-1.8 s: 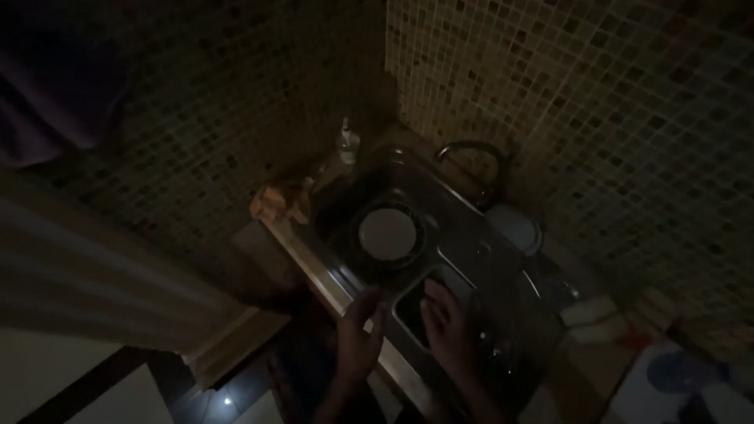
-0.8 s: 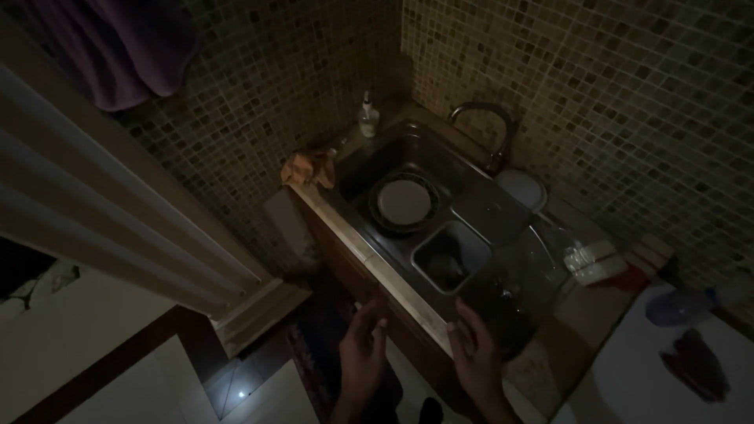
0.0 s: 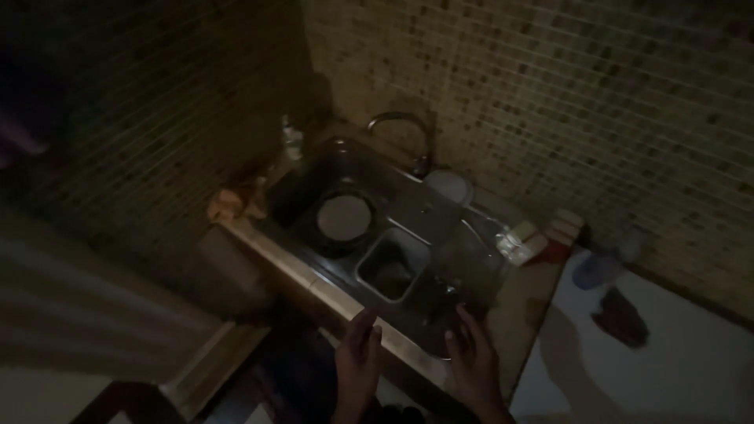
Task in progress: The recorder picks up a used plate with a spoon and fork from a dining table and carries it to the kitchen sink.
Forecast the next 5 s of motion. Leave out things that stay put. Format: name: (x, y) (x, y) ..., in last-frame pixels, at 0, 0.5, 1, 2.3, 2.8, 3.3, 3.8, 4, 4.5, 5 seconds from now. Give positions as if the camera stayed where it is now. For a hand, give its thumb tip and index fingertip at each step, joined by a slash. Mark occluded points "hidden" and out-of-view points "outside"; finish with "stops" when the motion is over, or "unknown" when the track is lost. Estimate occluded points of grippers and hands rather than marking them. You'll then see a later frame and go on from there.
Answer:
left hand: (376, 325)/(371, 308) (375, 291)/(381, 277) (411, 293)/(418, 274) (480, 307)/(498, 298) (478, 339)/(502, 340) (455, 391)/(482, 403) (426, 403)/(450, 421) (422, 407)/outside (422, 413)/outside outside
right hand: (449, 329)/(458, 306) (448, 330)/(469, 311) (481, 343)/(506, 329) (506, 411)/(540, 421) outside outside outside outside outside outside

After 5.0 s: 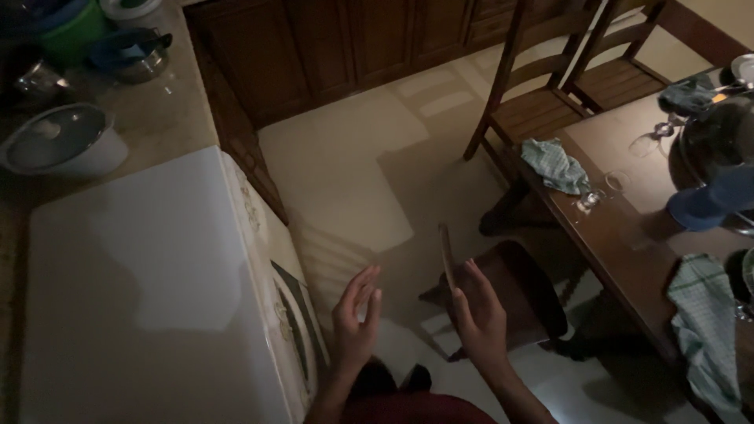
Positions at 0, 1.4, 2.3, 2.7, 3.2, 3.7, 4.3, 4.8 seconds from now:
left hand: (377, 290)/(372, 267) (357, 122)/(357, 113) (390, 35)/(391, 30) (400, 10)/(402, 9) outside outside outside outside
right hand: (457, 291)/(467, 264) (436, 140)/(448, 123) (450, 59)/(462, 45) (453, 41)/(467, 31) (462, 11)/(474, 2) outside outside outside

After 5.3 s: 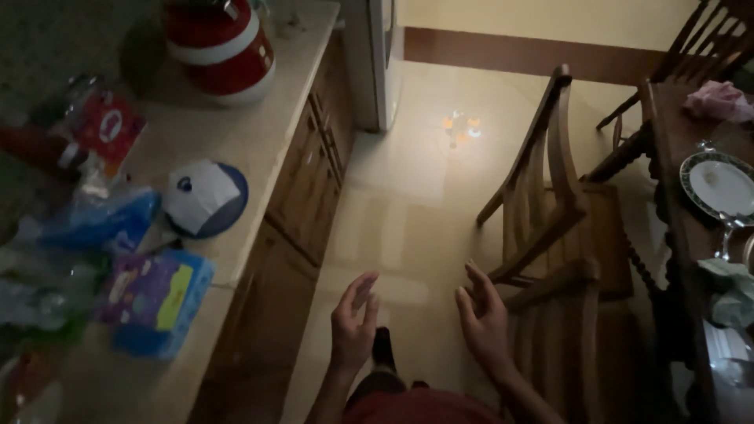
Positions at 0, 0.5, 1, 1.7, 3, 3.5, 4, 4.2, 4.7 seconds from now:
left hand: (374, 295)/(372, 275) (370, 230)/(370, 214) (390, 178)/(389, 165) (420, 92)/(420, 82) (462, 14)/(467, 8) (465, 2)/outside outside outside outside
right hand: (460, 289)/(469, 263) (453, 233)/(463, 213) (474, 184)/(482, 167) (492, 106)/(503, 99) (520, 35)/(534, 32) (510, 27)/(526, 29) (508, 28)/(527, 32) (511, 27)/(528, 32) (523, 26)/(540, 35)

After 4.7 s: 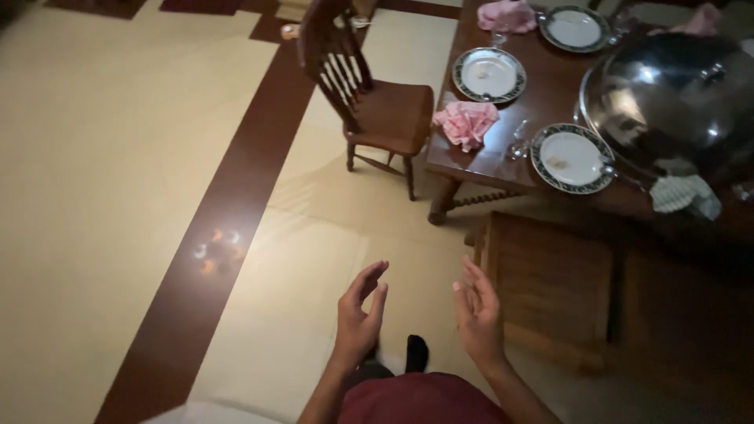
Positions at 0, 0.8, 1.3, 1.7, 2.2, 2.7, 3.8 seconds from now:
left hand: (383, 285)/(382, 263) (354, 257)/(364, 238) (349, 246)/(361, 230) (370, 227)/(381, 210) (399, 176)/(411, 163) (436, 140)/(449, 130) (523, 106)/(533, 99)
right hand: (458, 287)/(466, 262) (419, 292)/(441, 274) (413, 289)/(437, 275) (429, 269)/(452, 256) (447, 229)/(469, 222) (469, 197)/(490, 193) (566, 158)/(578, 152)

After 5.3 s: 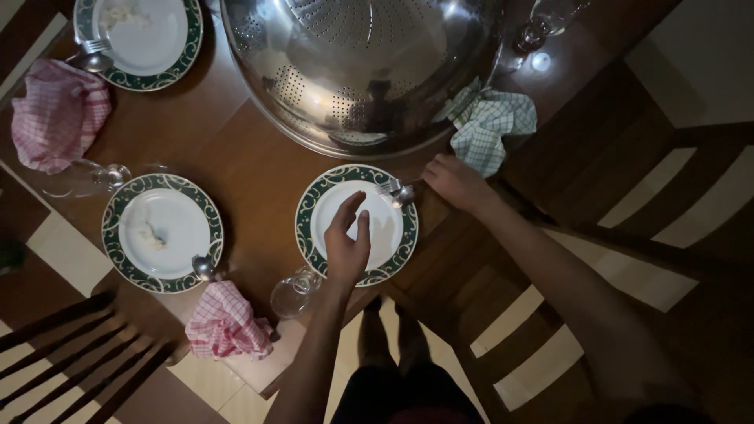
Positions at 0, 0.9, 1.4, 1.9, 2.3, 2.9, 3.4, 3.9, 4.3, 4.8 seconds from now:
metal spoon: (412, 192) (416, 190) (418, 192) (426, 198) (407, 196) (381, 212) (377, 210) (376, 210) (378, 209) hidden
metal fork: (401, 185) (401, 185) (401, 185) (401, 185) (401, 185) (401, 185) (401, 185) (401, 185) (401, 185) (407, 165)
left hand: (365, 212)/(361, 192) (366, 211)/(363, 192) (365, 215)/(360, 195) (358, 219)/(353, 199) (348, 230)/(341, 208) (334, 244)/(325, 223) (336, 244)/(326, 222) (339, 237)/(330, 216) (349, 227)/(343, 206) (371, 191)/(365, 173)
right hand: (434, 182)/(430, 178) (429, 185)/(423, 177) (432, 185)/(425, 179) (440, 193)/(435, 187) (414, 203)/(416, 192) (385, 209)/(386, 205) (380, 206)/(381, 201) (380, 206)/(383, 202) (387, 203)/(388, 198) (424, 166)/(418, 157)

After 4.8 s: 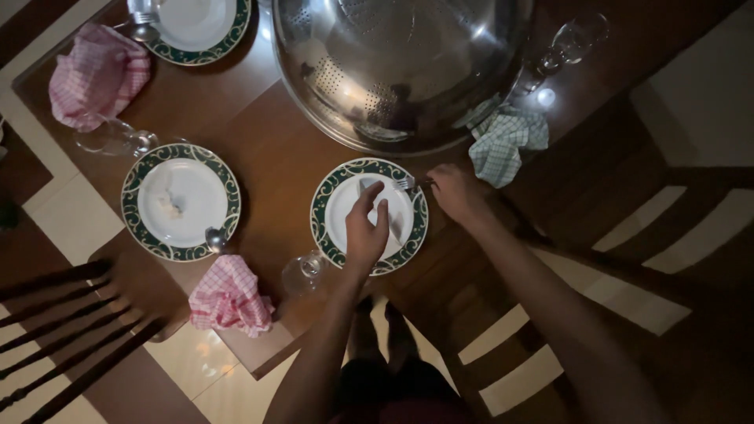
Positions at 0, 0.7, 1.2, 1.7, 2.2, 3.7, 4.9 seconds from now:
white plate with green patterned rim: (370, 217) (370, 217) (370, 217) (370, 217) (370, 217) (370, 217) (384, 222)
metal fork: (424, 181) (431, 170) (424, 187) (418, 204) (412, 201) (412, 209) (412, 209)
left hand: (384, 200)/(381, 182) (384, 194)/(380, 176) (374, 203)/(371, 184) (373, 226)/(368, 206) (374, 229)/(369, 210) (383, 281)/(385, 269) (375, 253)/(374, 247)
right hand: (434, 185)/(430, 175) (436, 181)/(433, 173) (429, 195)/(429, 189) (420, 204)/(420, 199) (414, 198)/(415, 192) (451, 242)/(450, 242) (437, 232)/(434, 224)

